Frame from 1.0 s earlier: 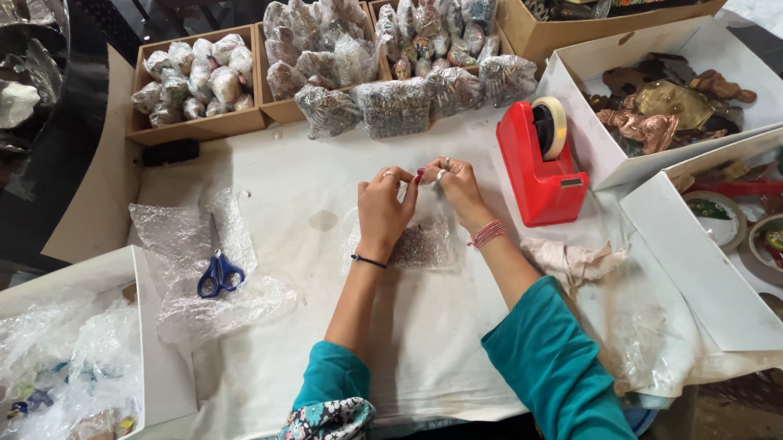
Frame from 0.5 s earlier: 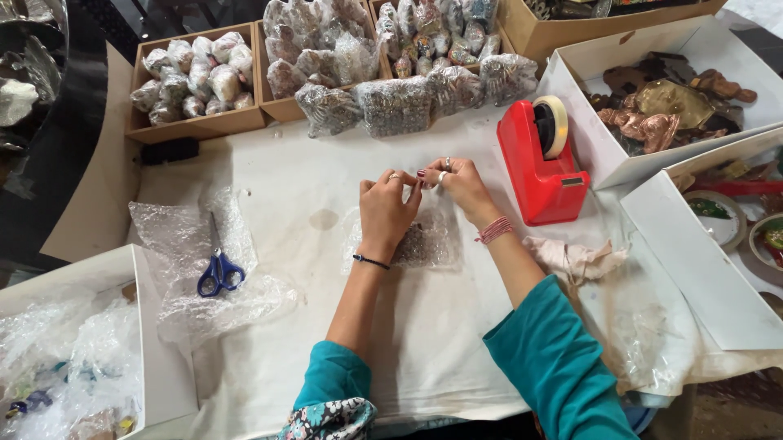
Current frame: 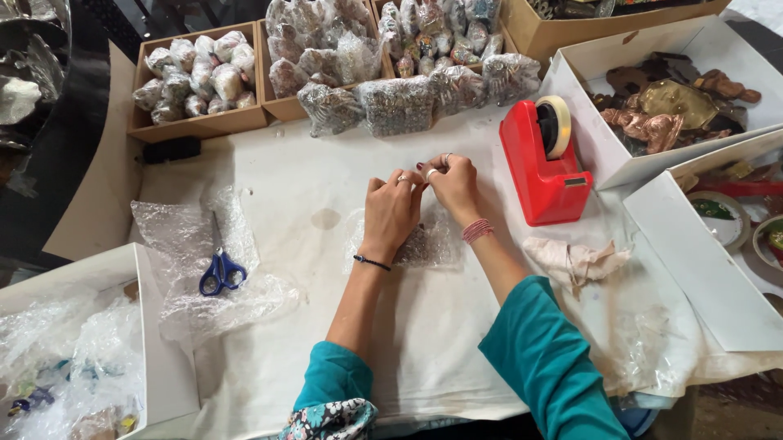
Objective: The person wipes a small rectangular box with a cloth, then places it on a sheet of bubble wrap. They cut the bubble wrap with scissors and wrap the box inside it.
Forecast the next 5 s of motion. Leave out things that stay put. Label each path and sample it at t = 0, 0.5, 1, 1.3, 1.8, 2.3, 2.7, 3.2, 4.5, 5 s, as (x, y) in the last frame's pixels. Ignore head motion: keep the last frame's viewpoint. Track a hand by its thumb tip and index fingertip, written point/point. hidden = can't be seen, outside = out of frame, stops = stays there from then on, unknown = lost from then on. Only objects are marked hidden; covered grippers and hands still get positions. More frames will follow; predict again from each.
small dark patterned rectangular box: (412, 246) (412, 246) (412, 246) (412, 246) (412, 246) (412, 246) (412, 246) (412, 246) (407, 231) (409, 234)
left hand: (421, 183)/(420, 184) (404, 179)/(401, 166) (428, 198)/(401, 149) (419, 197)/(416, 160) (417, 196)/(415, 160) (419, 177)/(412, 178) (410, 174)/(403, 176) (406, 195)/(393, 161) (422, 254)/(418, 223) (426, 258)/(417, 222)
right hand: (430, 169)/(426, 169) (435, 169)/(426, 167) (429, 183)/(424, 172) (430, 177)/(424, 174) (453, 159)/(447, 155) (657, 270)/(651, 258) (666, 351)/(649, 324) (428, 189)/(433, 165) (419, 179)/(418, 179) (428, 170)/(426, 169)

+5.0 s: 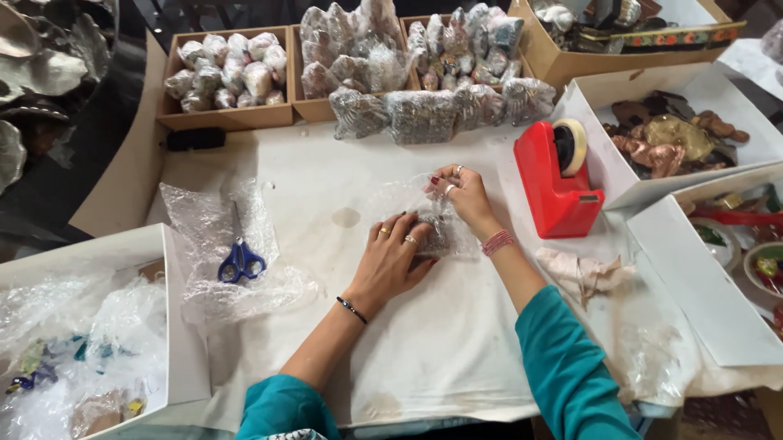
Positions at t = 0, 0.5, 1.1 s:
left hand: (432, 261)/(427, 225) (435, 258)/(418, 218) (435, 256)/(406, 223)
right hand: (436, 179)/(434, 178) (435, 182)/(432, 180) (445, 240)/(436, 236)

